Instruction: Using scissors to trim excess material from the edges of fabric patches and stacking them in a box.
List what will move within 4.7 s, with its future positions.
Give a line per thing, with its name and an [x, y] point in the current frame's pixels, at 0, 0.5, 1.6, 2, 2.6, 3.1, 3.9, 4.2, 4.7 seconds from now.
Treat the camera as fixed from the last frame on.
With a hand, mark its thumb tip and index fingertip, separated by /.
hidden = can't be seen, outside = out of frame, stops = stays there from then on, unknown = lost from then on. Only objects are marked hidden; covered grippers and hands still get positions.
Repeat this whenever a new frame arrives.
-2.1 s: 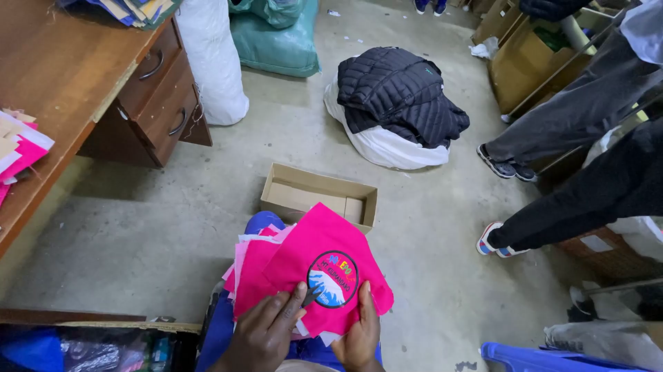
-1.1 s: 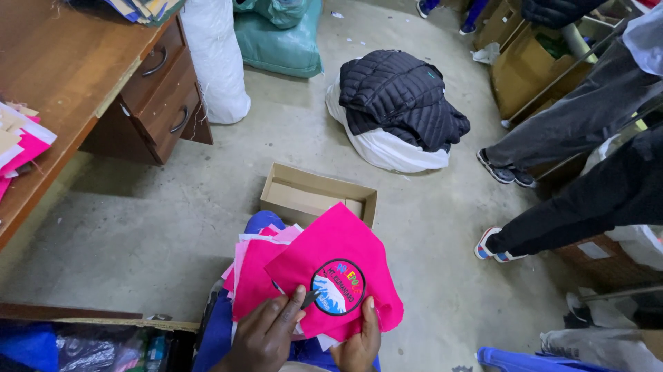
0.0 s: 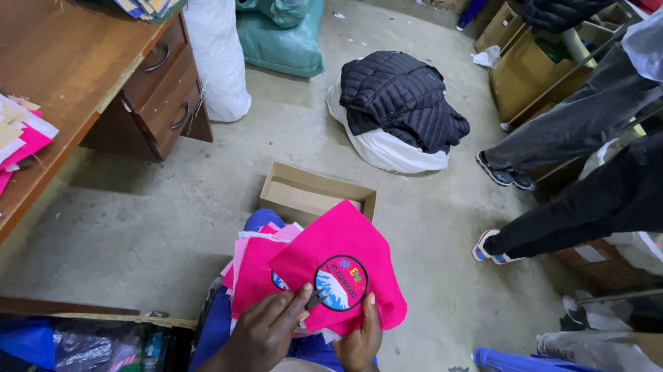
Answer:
left hand: [307, 311]/[309, 286] [294, 309]/[309, 288] [300, 310]/[307, 282] [295, 311]/[308, 284] [299, 311]/[310, 283] [295, 308]/[310, 285] stops
right hand: [338, 316]/[371, 301] [356, 310]/[367, 294] [342, 316]/[374, 301] [335, 322]/[371, 306] [346, 315]/[373, 301] [340, 313]/[375, 296] [333, 319]/[375, 303] [342, 315]/[373, 302] [362, 309]/[369, 293]

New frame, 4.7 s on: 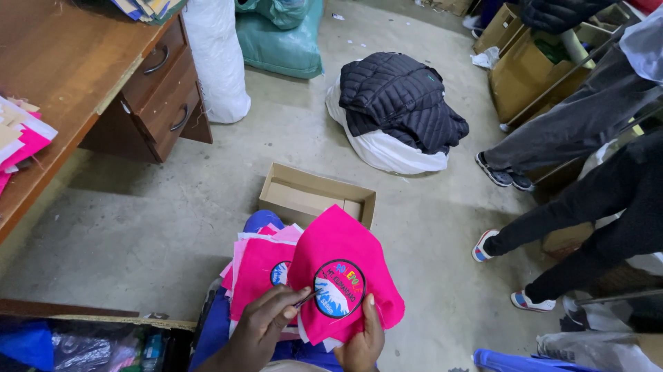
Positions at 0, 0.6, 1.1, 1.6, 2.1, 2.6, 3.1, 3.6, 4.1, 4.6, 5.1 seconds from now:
pink fabric patch with round embroidered logo: [342, 275] [338, 274] [336, 276] [333, 263] [321, 279] [326, 271] [332, 275] [332, 281] [332, 284] [332, 282] [326, 284]
small thread snip scissors: [304, 300] [300, 298] [297, 311] [295, 343] [194, 267] [224, 296] [300, 295] [299, 298] [301, 305] [303, 302] [298, 297]
left hand: [292, 309]/[309, 290] [291, 306]/[300, 283] [290, 302]/[304, 291] [321, 355]/[304, 364] [203, 247]/[180, 214] [243, 272]/[251, 258] [300, 303]/[303, 275] [294, 306]/[306, 281] [296, 312]/[308, 284] [301, 313]/[305, 280] [292, 310]/[297, 280]
right hand: [361, 311]/[369, 295] [369, 298]/[369, 284] [357, 307]/[362, 289] [363, 267]/[356, 257] [340, 286]/[339, 273] [350, 284]/[347, 270] [357, 290]/[349, 268] [359, 287]/[345, 267] [360, 293]/[348, 272] [357, 294]/[348, 275] [354, 286]/[333, 270]

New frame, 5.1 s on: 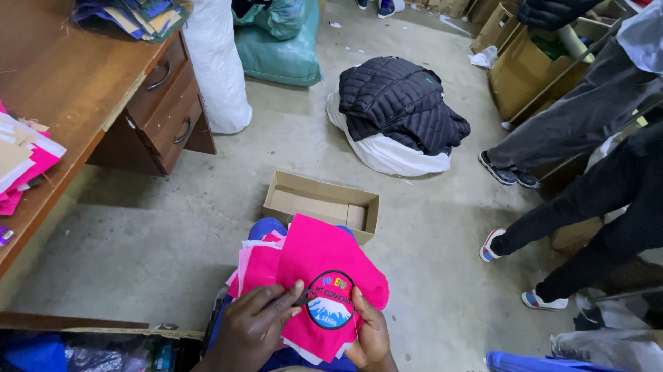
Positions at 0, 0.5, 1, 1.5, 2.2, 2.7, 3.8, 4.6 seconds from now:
small thread snip scissors: [300, 300] [304, 299] [303, 301] [305, 303] [303, 303] [303, 313] [315, 302] [313, 305]
left hand: [295, 313]/[299, 282] [299, 311]/[303, 283] [300, 313]/[302, 284] [300, 313]/[303, 288] [300, 313]/[300, 288] [310, 320]/[307, 291] [312, 311]/[318, 294] [316, 312]/[313, 289]

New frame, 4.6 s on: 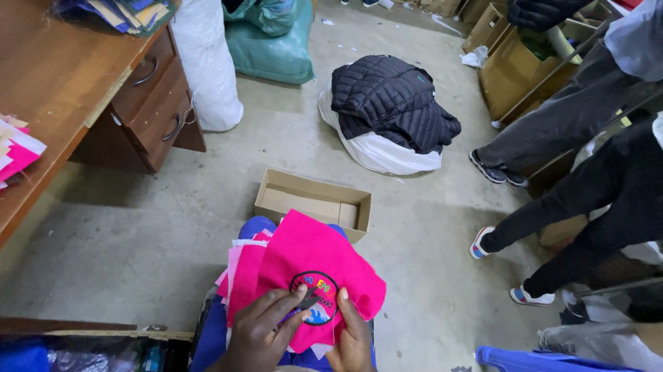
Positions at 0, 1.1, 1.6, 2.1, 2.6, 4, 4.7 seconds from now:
pink fabric patch with round embroidered logo: [315, 281] [308, 302] [307, 308] [307, 308] [305, 309] [308, 321] [304, 316]
small thread snip scissors: [305, 304] [295, 296] [297, 297] [295, 300] [291, 300] [300, 303] [303, 301]
left hand: [308, 310]/[304, 288] [293, 311]/[306, 297] [291, 309]/[305, 292] [293, 309]/[305, 295] [296, 316]/[302, 288] [300, 310]/[313, 301] [305, 314]/[315, 294]
right hand: [342, 289]/[324, 275] [332, 293]/[322, 274] [327, 294]/[321, 278] [328, 295]/[324, 278] [342, 287]/[331, 274] [329, 290]/[327, 276] [334, 287]/[328, 273]

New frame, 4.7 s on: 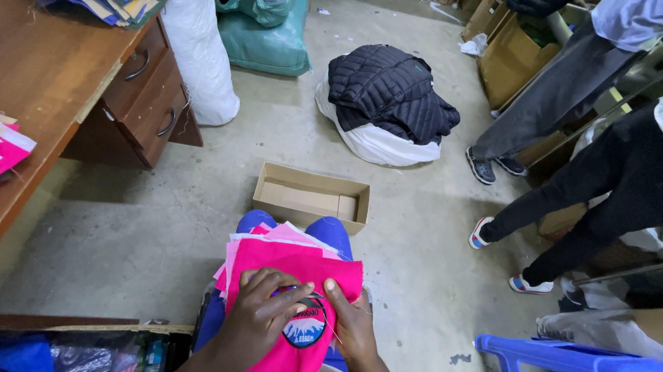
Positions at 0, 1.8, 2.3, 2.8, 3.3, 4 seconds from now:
pink fabric patch with round embroidered logo: [300, 308] [295, 268] [305, 267] [307, 267] [299, 272] [306, 279]
small thread snip scissors: [299, 293] hidden hidden [221, 317] [249, 306] [280, 293]
left hand: [302, 306]/[311, 286] [310, 309]/[326, 302] [237, 293]/[245, 261] [256, 319]/[280, 293] [269, 354]/[294, 316] [288, 298]/[285, 264]
right hand: [330, 279]/[325, 265] [332, 277]/[319, 265] [346, 281]/[337, 264] [348, 282]/[344, 265] [343, 284]/[332, 266] [333, 290]/[322, 269]

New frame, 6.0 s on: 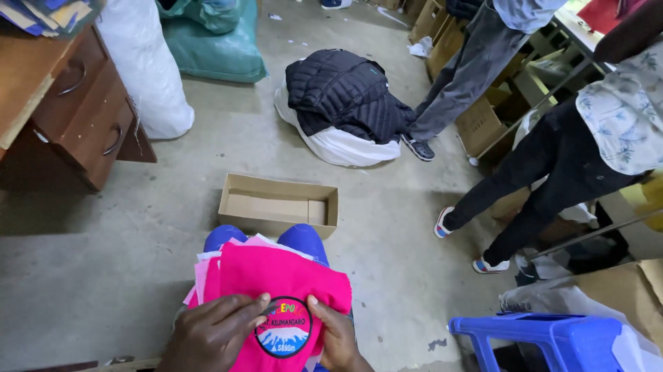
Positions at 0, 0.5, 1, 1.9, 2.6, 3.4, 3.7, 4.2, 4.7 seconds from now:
pink fabric patch with round embroidered logo: [282, 311] [279, 295] [291, 282] [286, 285] [281, 286] [285, 286] [288, 285] stops
small thread snip scissors: [265, 309] [277, 321] [273, 313] [278, 311] [278, 301] [278, 300] [279, 298] [287, 304] [284, 300]
left hand: [262, 324]/[265, 297] [278, 328]/[278, 302] [275, 324]/[268, 294] [282, 329]/[275, 295] [285, 325]/[276, 296] [279, 315]/[272, 292] [279, 314]/[272, 290] [285, 320]/[278, 294] [285, 319]/[279, 296]
right hand: [309, 294]/[298, 283] [315, 292]/[291, 282] [334, 289]/[299, 277] [334, 294]/[298, 282] stops

